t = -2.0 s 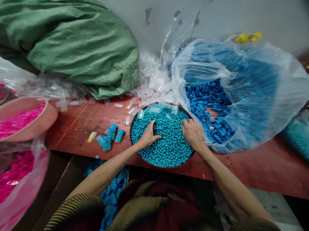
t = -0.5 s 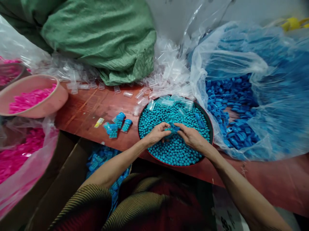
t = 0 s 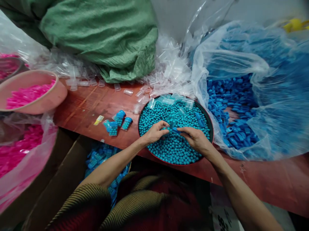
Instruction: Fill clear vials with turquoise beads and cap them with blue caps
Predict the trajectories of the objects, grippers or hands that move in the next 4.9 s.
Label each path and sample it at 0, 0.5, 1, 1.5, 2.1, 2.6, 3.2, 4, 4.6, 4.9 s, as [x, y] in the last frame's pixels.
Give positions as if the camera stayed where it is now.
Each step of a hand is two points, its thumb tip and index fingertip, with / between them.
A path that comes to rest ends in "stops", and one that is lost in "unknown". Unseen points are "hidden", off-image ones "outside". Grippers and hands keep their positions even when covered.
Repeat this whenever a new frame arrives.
clear vial of turquoise beads: [168, 129] [166, 129] [167, 131] [174, 132] [173, 134] [172, 137] [173, 134] [172, 137] [133, 126] [118, 122]
blue plastic cap: [176, 130] [178, 131] [180, 133] [179, 129] [177, 133] [175, 137] [176, 132] [172, 134] [133, 117] [119, 111]
left hand: [169, 131]/[169, 128] [171, 130]/[168, 127] [171, 132]/[169, 129] [177, 138]/[176, 125] [177, 139]/[177, 126] [178, 142]/[177, 133] [178, 140]/[177, 124] [177, 138]/[176, 135] unknown
right hand: [180, 133]/[175, 130] [183, 134]/[178, 131] [186, 137]/[181, 135] [183, 135]/[179, 133] [182, 137]/[178, 136] [180, 141]/[176, 141] [178, 137]/[176, 124] [164, 147]/[172, 126] [231, 113]/[228, 111] [207, 111]/[213, 104]

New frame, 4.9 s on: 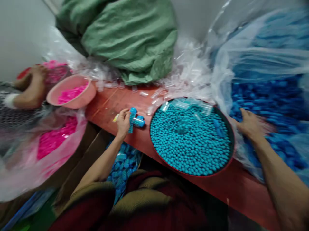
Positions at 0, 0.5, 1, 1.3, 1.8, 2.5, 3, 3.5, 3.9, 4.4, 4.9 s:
handful of blue caps: hidden [238, 116] [206, 127] stops
clear vial of turquoise beads: hidden hidden hidden [182, 128] [179, 129] [178, 134] [178, 134] [179, 136] [180, 137] [183, 140] [183, 141]
blue plastic cap: hidden hidden hidden hidden hidden [189, 135] [189, 138] [183, 135] [184, 136] [188, 139] [187, 141]
left hand: [128, 114]/[128, 111] [139, 117]/[142, 115] [172, 127]/[172, 123] [183, 131]/[181, 125] [181, 132]/[179, 128] [180, 140]/[181, 133] [179, 138]/[181, 133] [182, 140]/[184, 132] [184, 142]/[186, 132] [187, 145]/[190, 135] [187, 147]/[189, 135]
right hand: [227, 118]/[236, 111] [233, 108]/[237, 107] [241, 110]/[238, 109] [196, 136]/[195, 131] [204, 134]/[202, 131] [190, 136]/[192, 135] [191, 139]/[187, 135] [187, 141]/[182, 132] [191, 141]/[187, 135] [189, 145]/[185, 140] [193, 144]/[187, 141]

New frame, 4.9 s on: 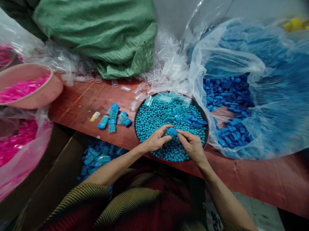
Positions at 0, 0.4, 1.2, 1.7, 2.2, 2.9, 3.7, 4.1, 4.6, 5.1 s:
clear vial of turquoise beads: [168, 133] [168, 132] [168, 133] [169, 134] [169, 136] [109, 119] [114, 127] stops
blue plastic cap: [172, 132] [171, 131] [171, 133] [172, 132] [172, 134] [142, 127] [116, 121] stops
left hand: [173, 138]/[174, 127] [173, 136]/[175, 127] [172, 137]/[172, 128] [172, 138]/[172, 124] [173, 138]/[174, 132] [122, 118]/[119, 110] [167, 127]/[169, 124] [168, 130]/[167, 131] [170, 130]/[167, 131] [168, 129]/[165, 128]
right hand: [178, 134]/[172, 132] [177, 134]/[172, 133] [180, 132]/[176, 126] [171, 141]/[175, 124] [162, 145]/[173, 127] [175, 123]/[171, 118] [170, 128]/[171, 127] [175, 131]/[177, 134] [173, 134]/[172, 135] [180, 121]/[176, 119]

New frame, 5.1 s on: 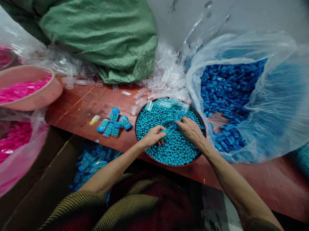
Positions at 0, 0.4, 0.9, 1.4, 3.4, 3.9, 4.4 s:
clear vial of turquoise beads: [164, 131] [164, 131] [164, 132] [168, 134] hidden [121, 129] [121, 129]
blue plastic cap: [177, 124] [177, 130] [168, 131] [171, 133] hidden [119, 124] [119, 124]
left hand: [168, 133]/[165, 132] [167, 134]/[165, 132] [168, 136]/[167, 130] [171, 139]/[171, 125] unknown
right hand: [179, 126]/[176, 124] [177, 132]/[178, 131] [172, 136]/[167, 127] [174, 136]/[172, 136] [176, 130]/[174, 126] [186, 121]/[186, 119] [185, 132]/[182, 128]

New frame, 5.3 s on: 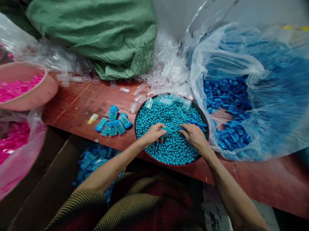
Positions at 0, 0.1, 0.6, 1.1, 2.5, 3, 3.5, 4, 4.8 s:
clear vial of turquoise beads: [165, 129] [165, 129] [167, 131] [167, 132] [172, 133] [170, 138] [144, 129] [114, 118] [111, 115]
blue plastic cap: [180, 128] [180, 125] [171, 130] [172, 131] [174, 130] [171, 134] [147, 126] [135, 120] [117, 112]
left hand: [168, 131]/[166, 129] [168, 131]/[167, 129] [168, 133]/[168, 131] [170, 135]/[171, 130] [176, 136]/[176, 124] [173, 136]/[173, 132] [148, 128]/[146, 122] [125, 118]/[123, 110] [172, 134]/[173, 132]
right hand: [178, 130]/[177, 126] [178, 128]/[175, 122] [176, 132]/[170, 126] [176, 132]/[172, 131] [165, 146]/[173, 124] [160, 146]/[171, 127] [160, 139]/[161, 120] [168, 118]/[165, 110] [171, 137]/[171, 133]

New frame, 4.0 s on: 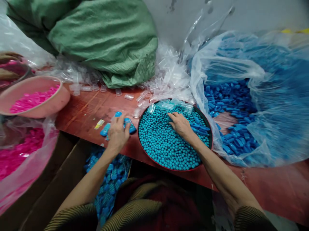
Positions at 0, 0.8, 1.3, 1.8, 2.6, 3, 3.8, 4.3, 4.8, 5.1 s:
blue plastic cap: [138, 125] [122, 117] stops
blue plastic cap: hidden hidden [199, 128] [184, 134] [177, 131] [174, 130] [174, 131] [172, 133] [174, 134] [175, 133]
left hand: [130, 123]/[127, 116] [175, 138]/[176, 136] [176, 138]/[174, 134] [174, 137]/[174, 133] [174, 136]/[174, 130] [174, 132]/[172, 128] [175, 136]/[175, 127] [174, 134]/[174, 129] [176, 138]/[176, 129] [176, 137]/[177, 127]
right hand: [171, 122]/[168, 115] [174, 141]/[173, 137] [199, 132]/[200, 131] [191, 135]/[188, 134] [179, 135]/[175, 130] [175, 133]/[174, 127] [178, 132]/[175, 130] [178, 140]/[173, 132] [180, 134]/[180, 128] [167, 148]/[176, 127]

